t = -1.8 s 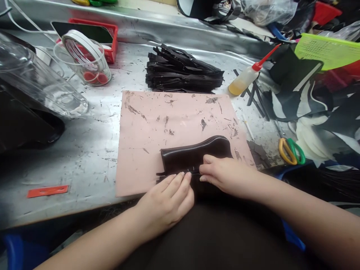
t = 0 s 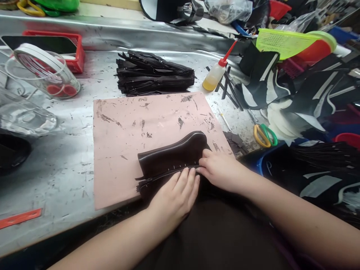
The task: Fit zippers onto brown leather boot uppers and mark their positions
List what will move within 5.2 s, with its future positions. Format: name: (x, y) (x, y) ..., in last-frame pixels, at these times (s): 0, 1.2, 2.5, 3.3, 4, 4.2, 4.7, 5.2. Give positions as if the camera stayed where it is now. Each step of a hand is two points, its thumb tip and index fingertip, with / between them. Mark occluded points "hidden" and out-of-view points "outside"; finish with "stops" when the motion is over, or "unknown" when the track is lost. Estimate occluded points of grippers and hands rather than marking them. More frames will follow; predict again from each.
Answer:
left hand: (187, 193)/(197, 177) (192, 184)/(201, 174) (194, 175)/(208, 170) (172, 194)/(181, 183) (173, 197)/(180, 183) stops
right hand: (198, 167)/(204, 172) (215, 166)/(222, 171) (221, 159)/(232, 168) (204, 168)/(200, 172) (189, 173)/(175, 171) (188, 173)/(174, 171) (182, 173)/(174, 173) (180, 174)/(171, 175)

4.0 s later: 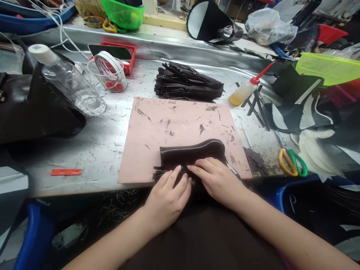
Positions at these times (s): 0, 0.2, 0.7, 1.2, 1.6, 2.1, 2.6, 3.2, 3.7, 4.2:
right hand: (202, 172)/(189, 168) (201, 172)/(188, 168) (196, 170)/(188, 169) (194, 171)/(185, 170) (194, 170)/(185, 170) (194, 169)/(185, 170) (194, 169)/(184, 170) (199, 170)/(190, 168) (199, 168)/(189, 169) (204, 165)/(196, 166)

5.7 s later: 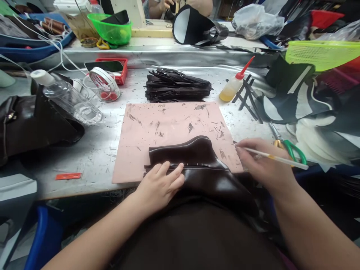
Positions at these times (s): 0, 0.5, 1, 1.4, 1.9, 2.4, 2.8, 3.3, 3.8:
brown leather boot upper with zipper: (197, 168) (196, 166) (195, 165) (195, 167) (208, 162) (208, 162) (207, 161) stops
white marking pen: (271, 157) (242, 169) (213, 179) (219, 184) (199, 184) (212, 180) (211, 178) (202, 156) (201, 158)
left hand: (177, 183)/(180, 176) (175, 183)/(178, 178) (175, 186)/(174, 179) (181, 186)/(179, 176) (188, 184)/(190, 174) (190, 186)/(191, 173) (192, 187)/(191, 173) (191, 184)/(191, 173) (191, 184)/(191, 172)
right hand: (236, 148)/(233, 148) (218, 161)/(211, 159) (210, 170)/(199, 168) (214, 176)/(204, 175) (201, 176)/(190, 169) (203, 172)/(194, 167) (207, 169)/(196, 164) (195, 161)/(195, 166) (194, 162)/(194, 167)

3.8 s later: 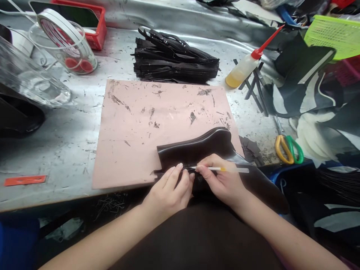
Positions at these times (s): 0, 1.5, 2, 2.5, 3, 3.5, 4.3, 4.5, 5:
white marking pen: (221, 170) (228, 166) (226, 166) (227, 168) (236, 166) (233, 165) (242, 163) stops
right hand: (200, 165)/(199, 170) (206, 162)/(206, 170) (204, 162)/(205, 169) (206, 164)/(207, 174) (213, 161)/(213, 169) (211, 159)/(210, 167) (219, 158)/(219, 168) stops

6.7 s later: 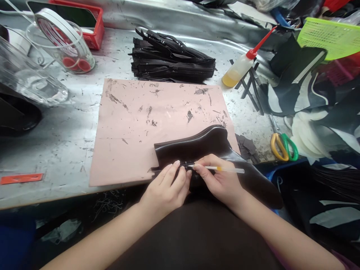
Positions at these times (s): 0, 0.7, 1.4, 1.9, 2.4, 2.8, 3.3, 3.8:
white marking pen: (217, 169) (218, 171) (222, 166) (222, 166) (223, 167) (224, 166) (222, 166) (310, 126)
right hand: (197, 165)/(195, 170) (197, 165)/(195, 170) (201, 161)/(201, 168) (202, 161)/(201, 168) (203, 163)/(203, 171) (203, 162)/(203, 169) (202, 162)/(201, 168) (273, 136)/(272, 145)

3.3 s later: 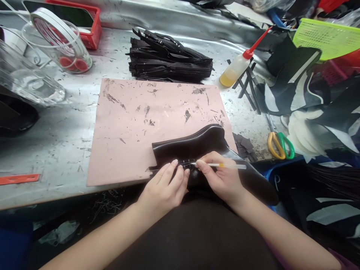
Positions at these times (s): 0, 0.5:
white marking pen: (219, 165) (303, 125)
left hand: (188, 184)/(188, 171) (182, 189)/(182, 173)
right hand: (199, 161)/(199, 167) (268, 135)/(267, 144)

